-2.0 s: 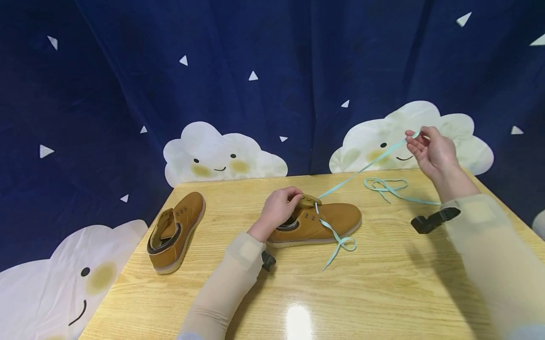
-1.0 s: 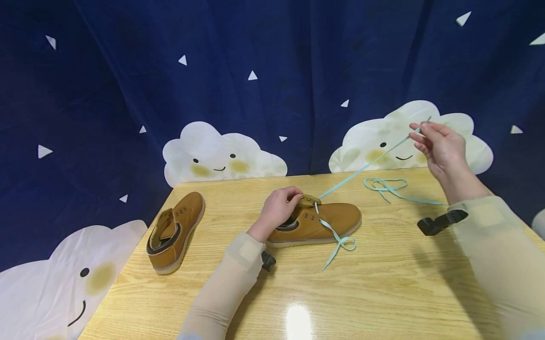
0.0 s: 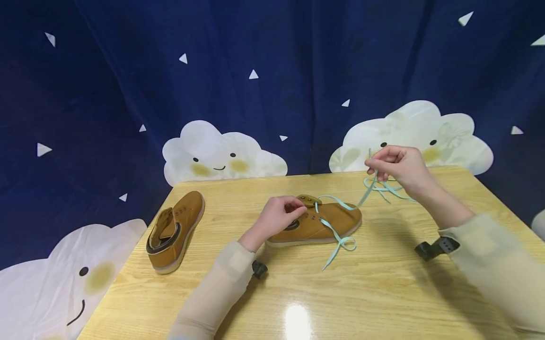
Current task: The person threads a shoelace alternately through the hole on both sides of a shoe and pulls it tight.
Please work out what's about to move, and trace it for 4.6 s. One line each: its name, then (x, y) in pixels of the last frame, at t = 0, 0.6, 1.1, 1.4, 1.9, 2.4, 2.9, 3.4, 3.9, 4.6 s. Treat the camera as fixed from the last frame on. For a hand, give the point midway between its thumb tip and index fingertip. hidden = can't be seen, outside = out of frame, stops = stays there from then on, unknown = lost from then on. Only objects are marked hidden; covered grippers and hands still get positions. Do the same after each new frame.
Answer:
turquoise shoelace: (337, 201) (342, 224) (336, 235) (335, 234) (334, 233) (334, 233) (336, 235) (337, 237) (336, 236) (324, 227)
left hand: (308, 210) (309, 213) (309, 214) (309, 213) (309, 214) (310, 213) (312, 210) (313, 214) (313, 214) (301, 196)
right hand: (369, 165) (334, 210) (324, 228) (322, 227) (320, 219) stops

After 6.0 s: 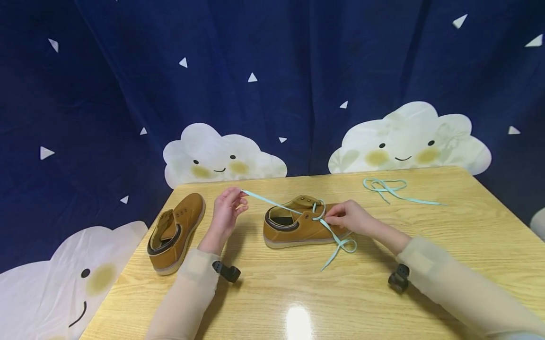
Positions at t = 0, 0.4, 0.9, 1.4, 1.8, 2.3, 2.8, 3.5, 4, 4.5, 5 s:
turquoise shoelace: (295, 212) (294, 212) (294, 216) (293, 217) (293, 217) (294, 217) (305, 216) (305, 216) (305, 216) (324, 230) (320, 228)
left hand: (243, 190) (230, 193) (215, 200) (227, 210) (236, 228) (240, 234) (248, 210) (299, 205) (305, 217) stops

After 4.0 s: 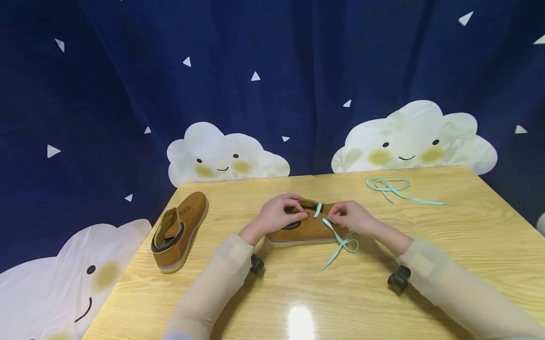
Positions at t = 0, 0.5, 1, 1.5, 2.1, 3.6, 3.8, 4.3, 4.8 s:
turquoise shoelace: (327, 223) (326, 224) (324, 222) (327, 220) (330, 221) (335, 212) stops
right hand: (331, 219) (329, 228) (330, 226) (334, 221) (344, 226) (406, 164) (409, 161) (402, 158) (381, 161)

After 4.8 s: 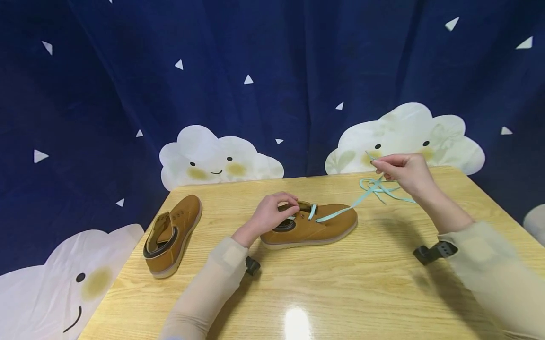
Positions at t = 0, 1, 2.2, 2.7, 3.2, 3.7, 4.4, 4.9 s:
right hand: (374, 163) (320, 188) (313, 196) (309, 202) stops

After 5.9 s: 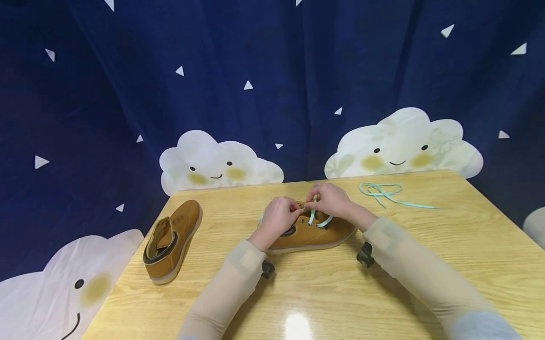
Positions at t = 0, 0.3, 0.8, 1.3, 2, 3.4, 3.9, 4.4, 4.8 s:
turquoise shoelace: (323, 224) (312, 217) (297, 212) (287, 215) (279, 218) (285, 220) (286, 221) (290, 222) (294, 219)
left hand: (304, 212) (300, 213) (286, 218) (266, 227) (242, 237) (250, 182) (270, 184) (287, 205) (293, 215)
right hand: (308, 206) (308, 206) (308, 206) (309, 206) (309, 205) (311, 205) (309, 216) stops

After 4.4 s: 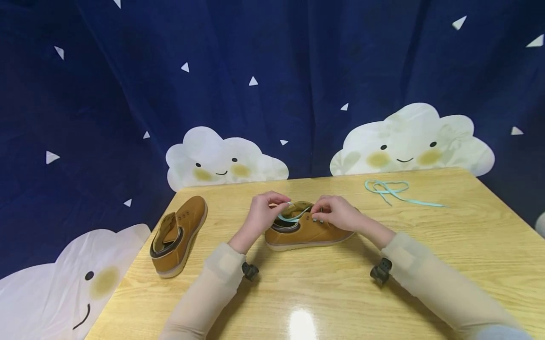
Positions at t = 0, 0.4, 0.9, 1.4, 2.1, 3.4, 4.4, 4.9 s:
turquoise shoelace: (294, 219) (298, 216) (306, 212) (310, 219) (306, 211) (318, 221) (324, 222) (323, 222)
left hand: (292, 202) (297, 212) (303, 216) (305, 217) (305, 217) (306, 219) stops
right hand: (314, 216) (314, 216) (314, 216) (316, 214) (313, 222) (347, 231) (389, 239) (381, 238)

